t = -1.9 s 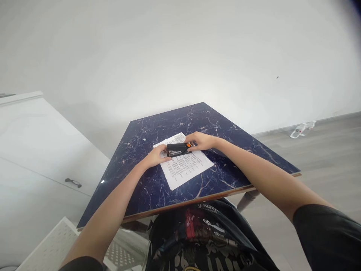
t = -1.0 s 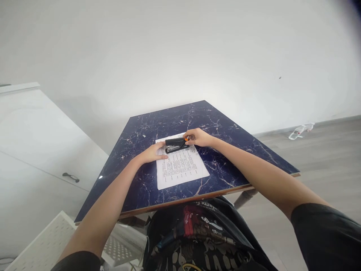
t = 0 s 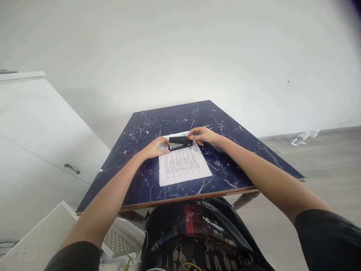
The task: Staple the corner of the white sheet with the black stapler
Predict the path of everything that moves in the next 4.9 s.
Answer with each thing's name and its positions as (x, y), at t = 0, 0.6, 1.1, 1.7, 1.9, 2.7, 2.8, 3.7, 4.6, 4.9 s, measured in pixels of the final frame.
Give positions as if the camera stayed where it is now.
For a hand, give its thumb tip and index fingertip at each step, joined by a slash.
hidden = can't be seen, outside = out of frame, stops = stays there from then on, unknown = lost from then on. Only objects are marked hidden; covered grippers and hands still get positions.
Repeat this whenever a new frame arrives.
black stapler with orange button: (180, 142) (181, 143) (181, 142) (183, 133) (179, 138) (179, 141) (179, 140) (183, 143) stops
left hand: (170, 152)/(170, 146) (170, 151)/(170, 146) (170, 151)/(170, 146) (157, 128)/(165, 131) (161, 134)/(166, 138) (166, 141)/(167, 140) (166, 141)/(166, 140) (174, 147)/(174, 144) (151, 136)/(151, 139) (148, 138)/(147, 134)
right hand: (190, 139)/(189, 138) (190, 140)/(187, 139) (187, 140)/(186, 140) (186, 137)/(185, 133) (186, 140)/(182, 139) (185, 144)/(179, 146) (185, 142)/(180, 143) (186, 147)/(188, 140) (208, 124)/(206, 126) (214, 125)/(210, 125)

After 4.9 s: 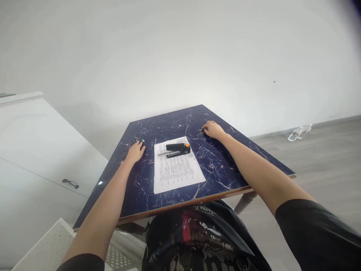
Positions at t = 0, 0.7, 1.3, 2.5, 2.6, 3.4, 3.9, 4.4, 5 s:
strip of staples: (143, 141) hidden hidden (160, 144) (160, 146) (161, 154) hidden hidden hidden
left hand: (144, 146)/(144, 143) (144, 146)/(145, 142) (143, 146)/(145, 146) (159, 147)/(163, 143) (160, 148)/(163, 145) (165, 155)/(166, 155) (158, 157)/(162, 157) (158, 155)/(161, 152) (163, 152)/(166, 148)
right hand: (206, 129)/(203, 129) (206, 130)/(201, 128) (206, 130)/(202, 129) (207, 131)/(202, 126) (207, 131)/(202, 126) (207, 130)/(202, 128) (206, 129)/(203, 129) (193, 149)/(186, 143) (188, 151)/(184, 145)

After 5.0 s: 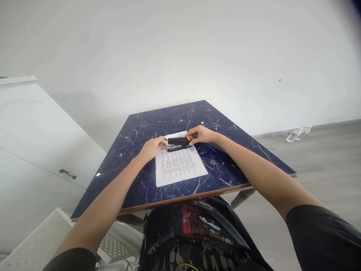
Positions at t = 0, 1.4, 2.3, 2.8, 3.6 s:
black stapler with orange button: (179, 142) (192, 129) (192, 138) (186, 139) (184, 142)
white printed sheet: (179, 158) (177, 159) (169, 152) stops
left hand: (164, 146)/(167, 142) (157, 143)/(156, 140) (151, 133)/(156, 132) (153, 134)/(158, 133) (153, 134)/(158, 133)
right hand: (190, 146)/(186, 140) (190, 133)/(189, 129) (187, 141)/(185, 138) (178, 138)/(181, 141) (175, 137)/(182, 145)

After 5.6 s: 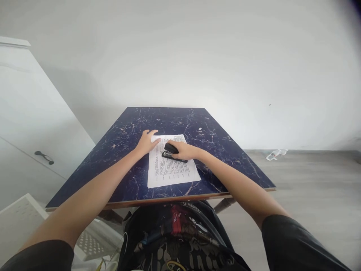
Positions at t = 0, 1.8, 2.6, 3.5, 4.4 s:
black stapler with orange button: (174, 152) (141, 153) (141, 153) (180, 145) (174, 143)
white printed sheet: (171, 160) (136, 161) (173, 157) (177, 156) (173, 156)
right hand: (172, 157)/(168, 150) (128, 141)/(133, 131) (170, 147)/(162, 141) (181, 147)/(178, 143) (185, 140)/(180, 139)

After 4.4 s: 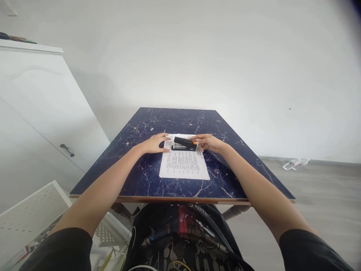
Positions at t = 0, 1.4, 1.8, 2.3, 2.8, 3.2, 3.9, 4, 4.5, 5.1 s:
strip of staples: hidden hidden hidden hidden hidden hidden hidden hidden (160, 128) (172, 139)
left hand: (169, 152)/(172, 140) (171, 153)/(173, 143) (170, 153)/(173, 143) (171, 141)/(169, 129) (169, 136)/(170, 136) (169, 135)/(170, 138) (169, 136)/(169, 138) (169, 137)/(169, 138) (161, 128)/(161, 131) (173, 139)/(173, 142)
right hand: (195, 141)/(190, 140) (194, 144)/(188, 141) (191, 142)/(188, 142) (189, 140)/(188, 137) (191, 139)/(183, 139) (188, 144)/(180, 144) (189, 142)/(181, 142) (190, 141)/(182, 141) (189, 141)/(192, 139) (184, 145)/(184, 140)

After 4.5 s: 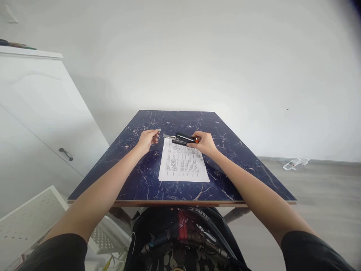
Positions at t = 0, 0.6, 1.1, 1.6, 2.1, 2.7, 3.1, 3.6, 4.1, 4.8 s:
black stapler with orange button: (185, 139) (181, 149) stops
strip of staples: (159, 130) (171, 141) (175, 144) (163, 133) hidden hidden hidden (161, 141) (166, 143) (166, 148)
strip of staples: hidden hidden (178, 145) (188, 134) (208, 137) (205, 142) (201, 140) stops
left hand: (160, 130)/(160, 133) (173, 141)/(172, 144) (176, 145)/(177, 147) (161, 132)/(161, 136) (155, 138)/(155, 135) (157, 142)/(159, 142) (154, 142)/(157, 143) (159, 141)/(162, 143) (166, 146)/(166, 143) (167, 151)/(167, 147)
right hand: (188, 143)/(192, 141) (183, 147)/(183, 142) (180, 147)/(178, 144) (191, 136)/(190, 134) (212, 138)/(208, 137) (207, 133)/(205, 130) (203, 137)/(201, 135) (204, 138)/(200, 136) stops

